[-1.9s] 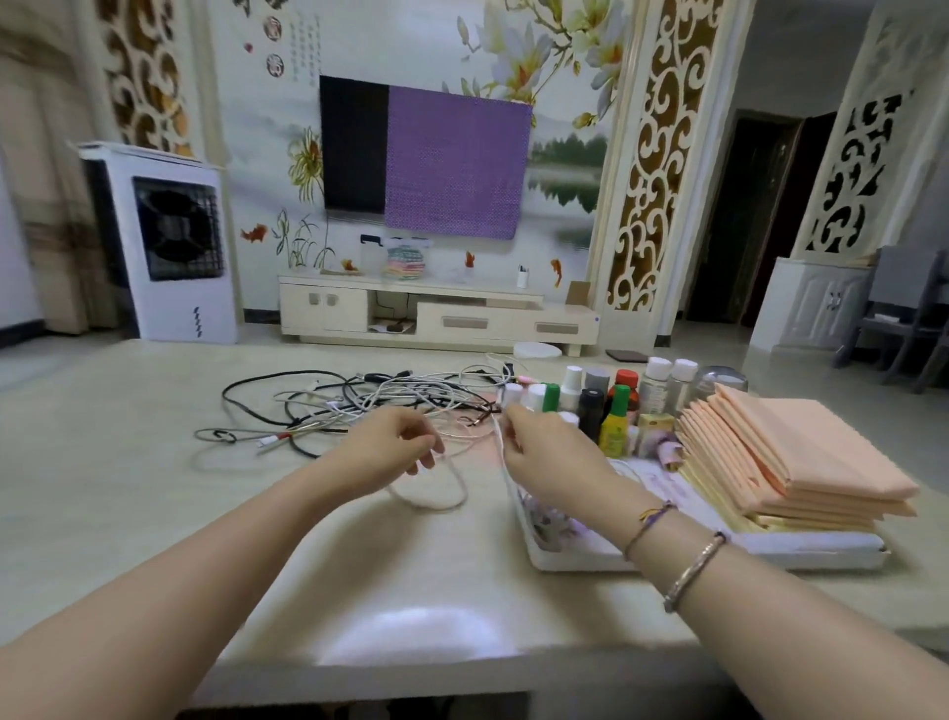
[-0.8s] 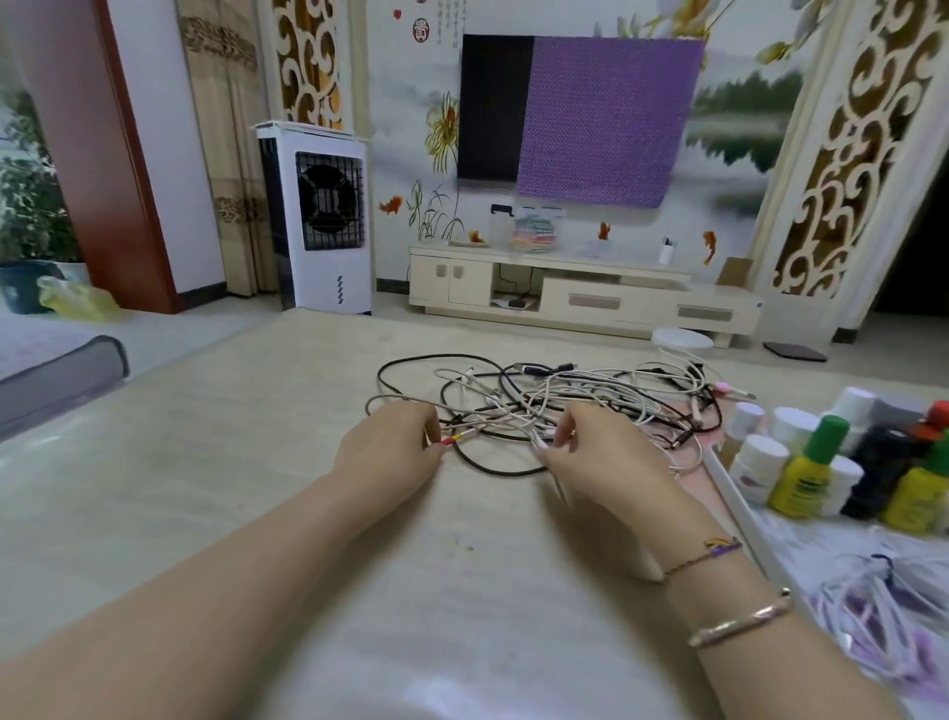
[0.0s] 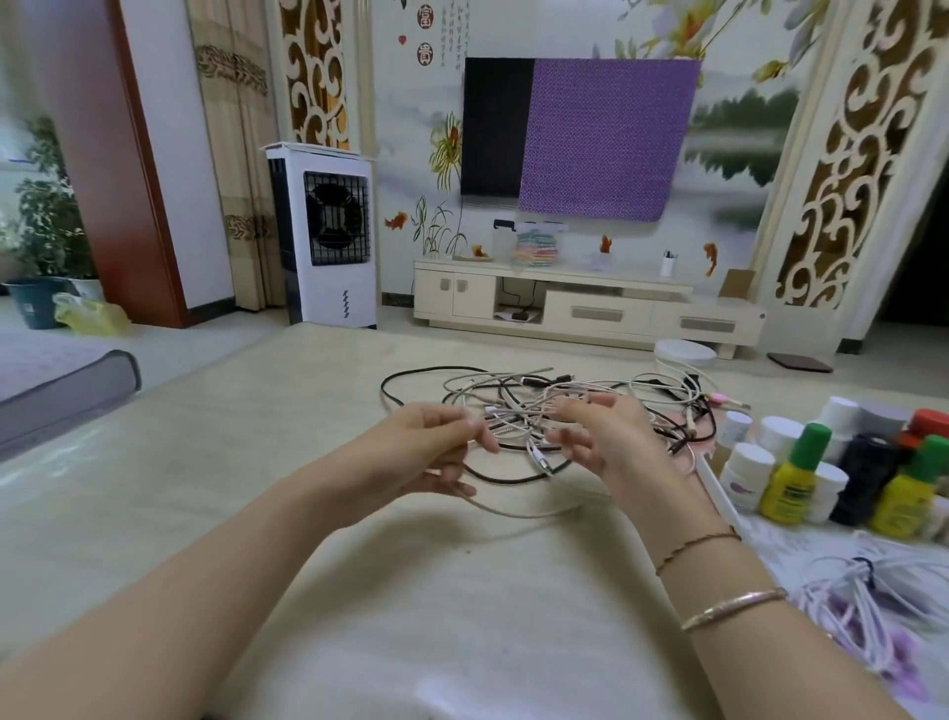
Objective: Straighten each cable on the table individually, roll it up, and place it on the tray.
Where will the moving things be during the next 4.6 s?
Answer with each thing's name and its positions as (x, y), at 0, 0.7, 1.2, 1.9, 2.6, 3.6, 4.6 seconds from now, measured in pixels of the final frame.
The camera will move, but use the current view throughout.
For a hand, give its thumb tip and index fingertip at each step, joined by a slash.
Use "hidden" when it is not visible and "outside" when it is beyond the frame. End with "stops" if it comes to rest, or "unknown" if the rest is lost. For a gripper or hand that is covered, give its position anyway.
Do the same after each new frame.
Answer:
beige braided cable: (519, 514) (413, 423) (441, 427) (435, 433) (433, 408) (424, 429) (452, 434)
left hand: (484, 422)/(498, 451) (426, 362)/(411, 365) (447, 422)/(438, 435) (448, 411)/(437, 403) (482, 376)/(456, 383) (429, 367)/(434, 395) (471, 380)/(477, 414)
right hand: (554, 407)/(575, 398) (472, 474)/(475, 486) (491, 436)/(459, 421) (519, 407)/(520, 389) (464, 430)/(479, 440) (490, 476)/(493, 450) (491, 402)/(489, 405)

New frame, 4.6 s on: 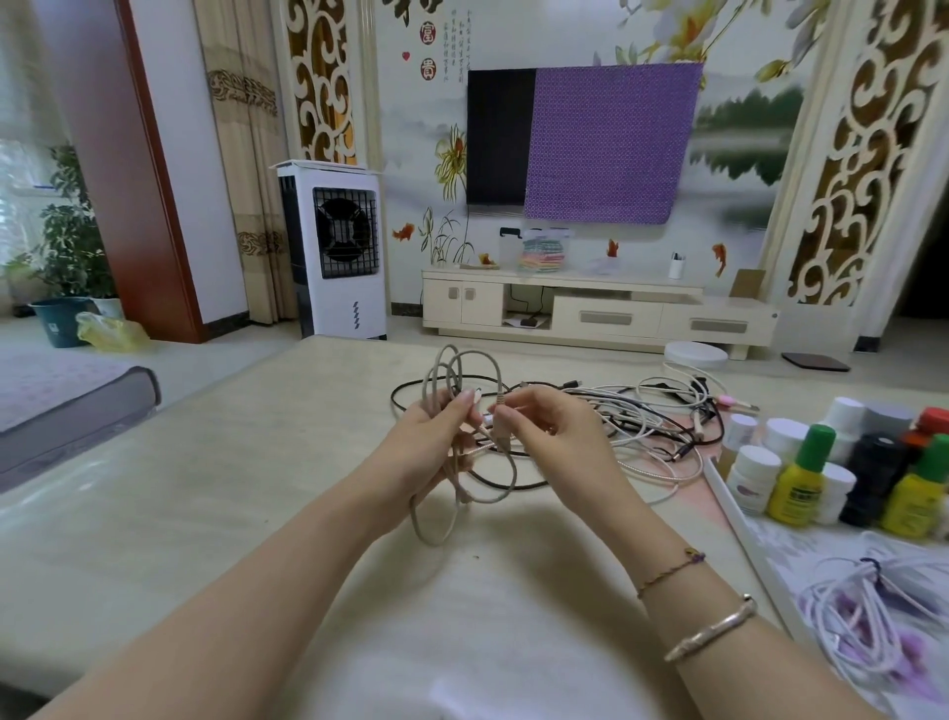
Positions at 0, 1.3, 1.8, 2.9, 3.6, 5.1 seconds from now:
beige braided cable: (458, 442) (464, 452) (456, 458) (465, 466) (479, 461) (805, 474)
left hand: (475, 389)/(482, 422) (496, 406)/(512, 409) (484, 409)/(487, 412) (513, 423)/(524, 441) (529, 462)/(503, 462) outside/(924, 471)
right hand: (495, 410)/(493, 413) (478, 435)/(468, 426) (496, 422)/(496, 426) (546, 355)/(497, 365) (517, 437)/(531, 459) (940, 402)/outside

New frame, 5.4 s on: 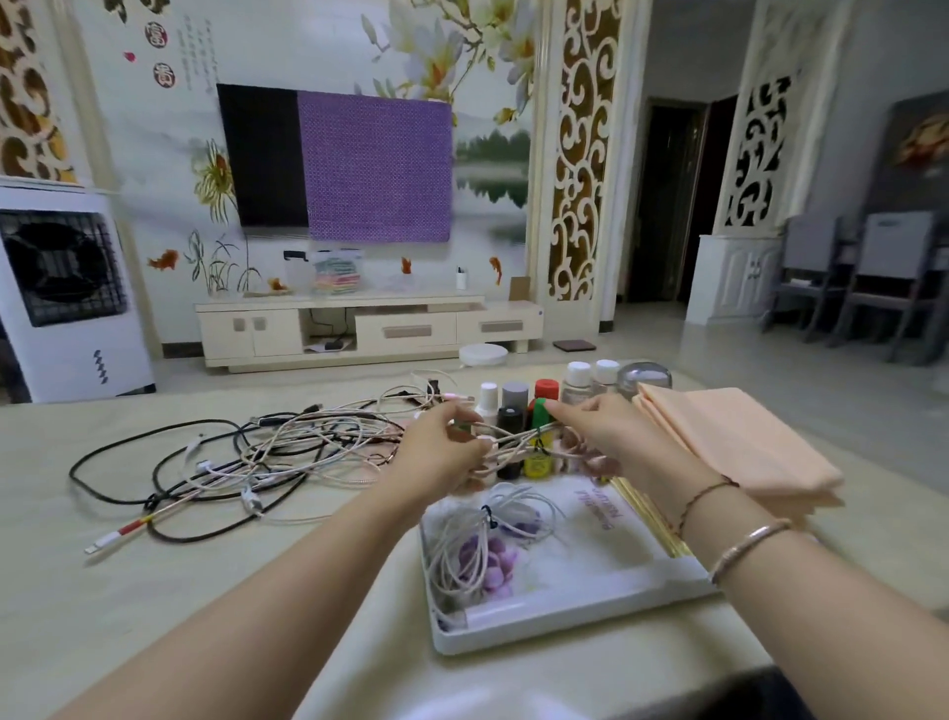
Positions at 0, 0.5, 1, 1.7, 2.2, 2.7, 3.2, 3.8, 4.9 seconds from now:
beige braided cable: (519, 445) (533, 474) (533, 492) stops
short white cable: hidden hidden hidden hidden (271, 475) (256, 473) (241, 456) (238, 532) (285, 518)
left hand: (488, 442)/(482, 424) (537, 496)/(495, 484) (533, 497)/(513, 475) (190, 495)/(207, 508) (135, 512)/(164, 496) (161, 502)/(169, 450) (87, 473)/(108, 472) (160, 524)/(144, 534) (121, 469)/(150, 445)
right hand: (542, 401)/(564, 432) (586, 455)/(563, 447) (580, 469)/(564, 473) (318, 458)/(308, 463) (286, 455)/(274, 449) (209, 470)/(195, 471) (261, 457)/(258, 460) (162, 527)/(154, 534) (212, 377)/(213, 413)

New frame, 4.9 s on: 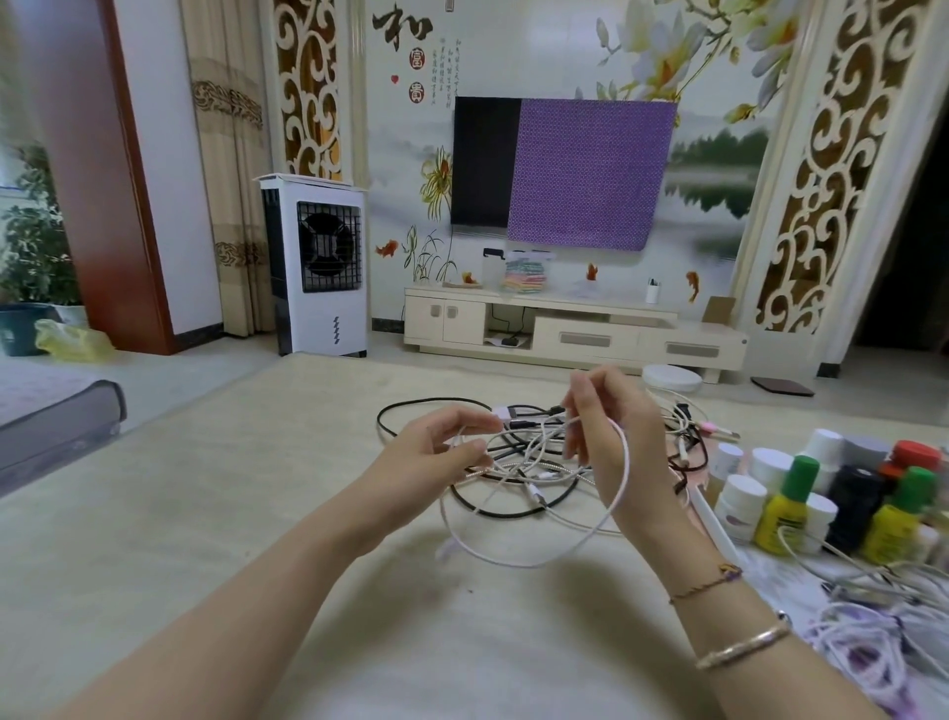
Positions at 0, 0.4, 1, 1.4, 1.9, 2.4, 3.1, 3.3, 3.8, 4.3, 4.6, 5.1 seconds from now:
short white cable: (534, 512) (528, 526) (512, 582) (510, 581) (724, 497) (797, 559) (866, 588) stops
white cable with black tie: hidden hidden hidden hidden hidden hidden hidden (496, 459) (491, 468) (485, 464) (458, 493) (468, 516)
left hand: (485, 441)/(505, 424) (512, 520)/(522, 471) (491, 519)/(512, 483) (488, 523)/(488, 519) (739, 461)/(745, 484) (815, 530)/(815, 535) (477, 483)/(499, 490) (422, 481)/(439, 470) (427, 480)/(438, 482) (468, 442)/(468, 445) (431, 471)/(449, 460) (435, 476)/(439, 465)
right hand: (575, 371)/(567, 407) (526, 453)/(530, 471) (533, 481)/(509, 452) (545, 513)/(531, 512) (843, 470)/(840, 486) outside/(946, 559) (589, 482)/(583, 492) (530, 477)/(517, 470) (522, 473)/(514, 452) (502, 463)/(502, 468) (476, 522)/(465, 491) (513, 486)/(504, 479)

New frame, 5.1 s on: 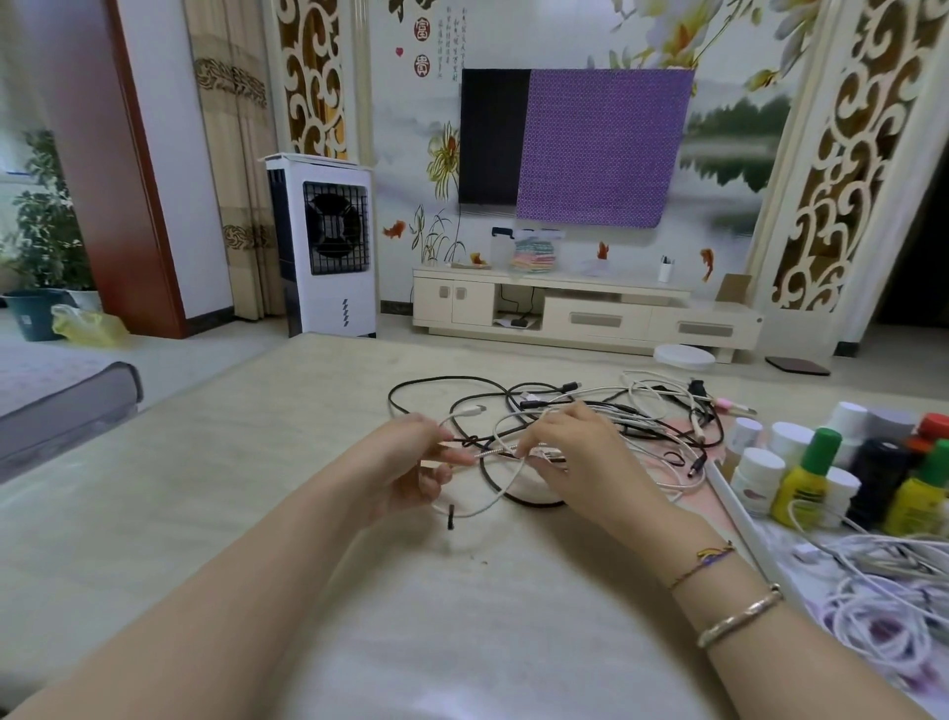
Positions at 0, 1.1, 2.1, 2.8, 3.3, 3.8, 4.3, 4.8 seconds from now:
white cable with black tie: (482, 490) (438, 444) (446, 441) (459, 452) (463, 455) (457, 485) (459, 447) (462, 418)
left hand: (448, 451)/(452, 439) (431, 400)/(443, 428) (440, 394)/(453, 399) (460, 414)/(466, 425) (487, 426)/(479, 425) (499, 482)/(499, 486) (487, 438)/(486, 456) (473, 395)/(475, 409)
right hand: (527, 461)/(517, 453) (573, 412)/(570, 408) (574, 436)/(567, 434) (498, 455)/(466, 459) (487, 448)/(522, 437) (532, 423)/(525, 423) (557, 390)/(557, 408) (561, 357)/(555, 379)

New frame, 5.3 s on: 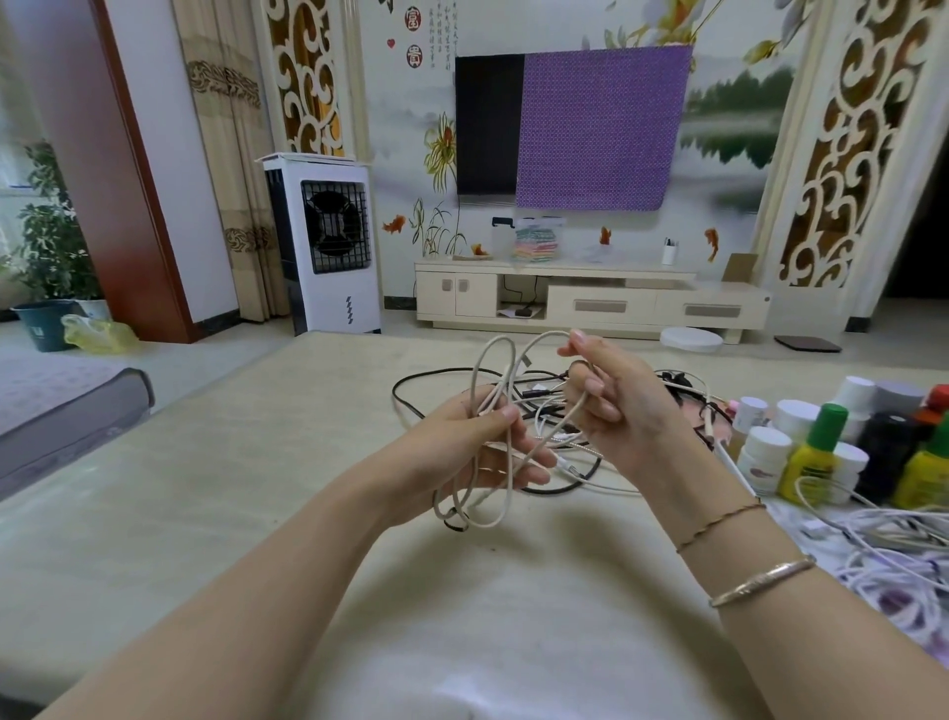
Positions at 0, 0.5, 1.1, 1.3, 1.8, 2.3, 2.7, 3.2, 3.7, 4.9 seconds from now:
white cable with black tie: (501, 430) (496, 448) (407, 397) (412, 402) (468, 425) (470, 427) (470, 424) (471, 419) (464, 387) (454, 396)
left hand: (517, 410)/(523, 431) (535, 437)/(558, 450) (414, 360)/(421, 357) (419, 364)/(424, 364) (486, 389)/(498, 397) (487, 396)/(514, 410) (496, 418)/(504, 417) (496, 400)/(504, 425) (474, 384)/(482, 417) (475, 386)/(475, 417)
right hand: (570, 333)/(562, 351) (538, 353)/(526, 357) (443, 489)/(449, 454) (452, 462)/(458, 457) (477, 422)/(487, 412) (486, 412)/(497, 409) (489, 415)/(499, 409) (517, 382)/(523, 392) (510, 387)/(522, 394) (446, 482)/(443, 469)

